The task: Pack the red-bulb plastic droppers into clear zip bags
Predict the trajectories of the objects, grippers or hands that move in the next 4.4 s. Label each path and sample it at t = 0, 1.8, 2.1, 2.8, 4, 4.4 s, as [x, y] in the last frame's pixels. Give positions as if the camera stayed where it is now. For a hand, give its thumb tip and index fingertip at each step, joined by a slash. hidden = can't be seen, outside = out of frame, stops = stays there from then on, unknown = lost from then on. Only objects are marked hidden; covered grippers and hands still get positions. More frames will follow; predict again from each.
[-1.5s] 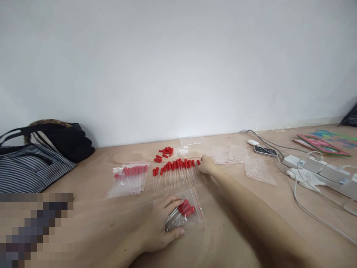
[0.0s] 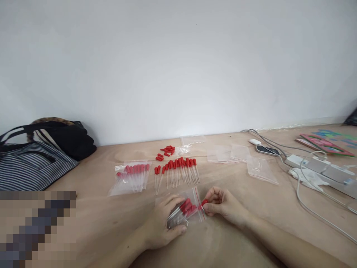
red-bulb plastic dropper: [196, 170] [196, 170] [199, 174] [210, 191] [190, 211] hidden
right hand: [202, 206]/[207, 201] [195, 168]/[197, 163] unknown

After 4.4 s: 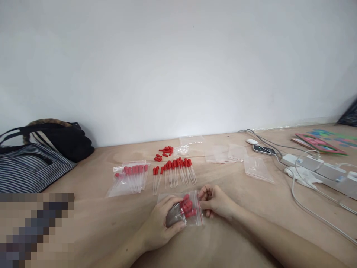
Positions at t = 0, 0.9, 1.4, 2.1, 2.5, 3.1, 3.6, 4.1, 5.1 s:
clear zip bag: [181, 209] [195, 222] [193, 225] [195, 227] [196, 228] [197, 230] [193, 230] [191, 233] [132, 186]
left hand: [181, 224]/[186, 202] [181, 192]/[183, 189] [179, 195]/[185, 192] [180, 193]/[179, 200] [183, 195]/[182, 202] [184, 196]/[183, 203] [182, 194]/[181, 201] [180, 194]/[182, 201] [133, 159]/[128, 168]
right hand: [192, 204]/[201, 200] [198, 192]/[195, 195] [196, 192]/[198, 196] [195, 192]/[199, 200] [193, 195]/[195, 200] [191, 197]/[192, 201] [188, 196]/[192, 201] [187, 195]/[190, 200] [204, 183]/[202, 186]

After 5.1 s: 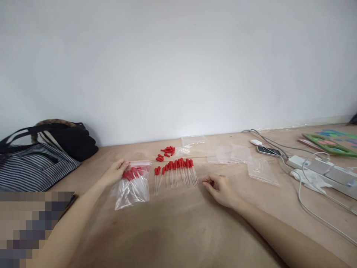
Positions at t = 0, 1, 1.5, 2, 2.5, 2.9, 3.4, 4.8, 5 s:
clear zip bag: [133, 185] [135, 176] stops
clear zip bag: [241, 154] [242, 154] [179, 199] [168, 215] stops
red-bulb plastic droppers: hidden hidden hidden hidden hidden hidden [192, 173] [193, 212] [192, 218]
left hand: [135, 159]/[130, 168] [169, 203]/[172, 206] [168, 214]/[172, 208] [189, 241]/[185, 194] [191, 245]/[182, 193] [191, 248]/[188, 195] [189, 240]/[185, 193] [189, 235]/[191, 197] [190, 235]/[191, 197]
right hand: [206, 184]/[203, 187] [245, 163]/[242, 164] [206, 197]/[198, 196] [194, 205]/[192, 209] [190, 222]/[180, 211] [190, 221]/[180, 210] [201, 167]/[196, 168] [201, 214]/[196, 215] [198, 228]/[193, 215]

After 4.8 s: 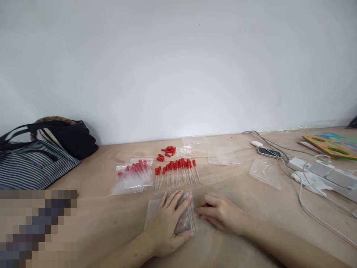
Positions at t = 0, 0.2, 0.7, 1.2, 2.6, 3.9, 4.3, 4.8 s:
red-bulb plastic droppers: [194, 212] [192, 219] [186, 218] [176, 225] hidden hidden hidden hidden
red-bulb plastic droppers: [197, 171] [197, 171] [197, 171] [197, 171] [208, 201] [189, 214] [179, 217] hidden
left hand: [189, 235]/[192, 197] [191, 235]/[192, 197] [195, 237]/[193, 197] [196, 236]/[192, 197] [190, 232]/[193, 200] [187, 227]/[191, 205] stops
right hand: [202, 215]/[197, 215] [199, 229]/[193, 215] [197, 222]/[196, 219] [191, 219]/[194, 218] [215, 194]/[217, 200] [199, 215]/[202, 212] [191, 215]/[188, 216] [199, 170]/[194, 170]

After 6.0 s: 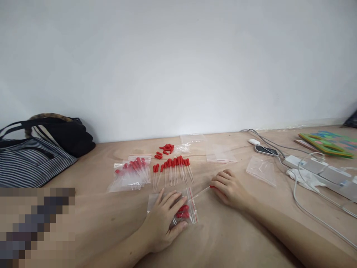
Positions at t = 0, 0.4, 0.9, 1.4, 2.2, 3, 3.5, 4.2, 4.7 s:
clear zip bag: [172, 208] [173, 208] [173, 207] [173, 207] [175, 207] [181, 208] stops
red-bulb plastic dropper: [204, 191] [185, 202] [179, 205] hidden hidden hidden hidden hidden hidden
red-bulb plastic dropper: [190, 170] [190, 170] [190, 170] [190, 170] [208, 180] [216, 195] [207, 198] [185, 204] hidden
left hand: [184, 223]/[189, 200] [184, 223]/[187, 194] [185, 224]/[187, 196] [185, 224]/[188, 198] [178, 216]/[182, 199] [184, 218]/[189, 200] stops
right hand: [214, 186]/[210, 188] [196, 201]/[190, 201] [193, 201]/[191, 202] [199, 172]/[195, 172] [209, 181]/[208, 178] [225, 192]/[225, 195] [213, 196]/[213, 199] [199, 200]/[199, 199] [198, 171]/[192, 171]

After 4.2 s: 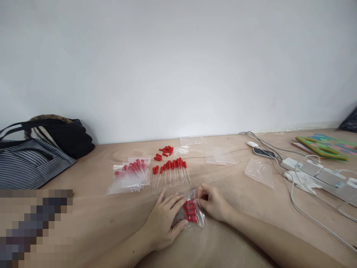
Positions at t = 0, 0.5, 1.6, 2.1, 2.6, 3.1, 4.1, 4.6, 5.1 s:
clear zip bag: [180, 210] [180, 211] [179, 211] [179, 212] [179, 210] [178, 210] [178, 209] [174, 210] [170, 212]
red-bulb plastic dropper: [187, 172] [187, 172] [214, 188] [218, 187] [214, 190] [212, 192] [184, 200] hidden hidden
left hand: [185, 222]/[189, 201] [185, 221]/[189, 202] [182, 221]/[187, 202] [183, 221]/[187, 202] [181, 220]/[186, 198] [181, 220]/[186, 197] [182, 221]/[187, 197] [183, 222]/[187, 197] [183, 216]/[181, 196]
right hand: [198, 202]/[199, 201] [197, 173]/[191, 173] [211, 183]/[213, 184] [222, 187]/[225, 188] [217, 190]/[220, 191] [213, 192]/[217, 193] [192, 196]/[195, 191] [188, 195]/[188, 192] [193, 213]/[197, 214]

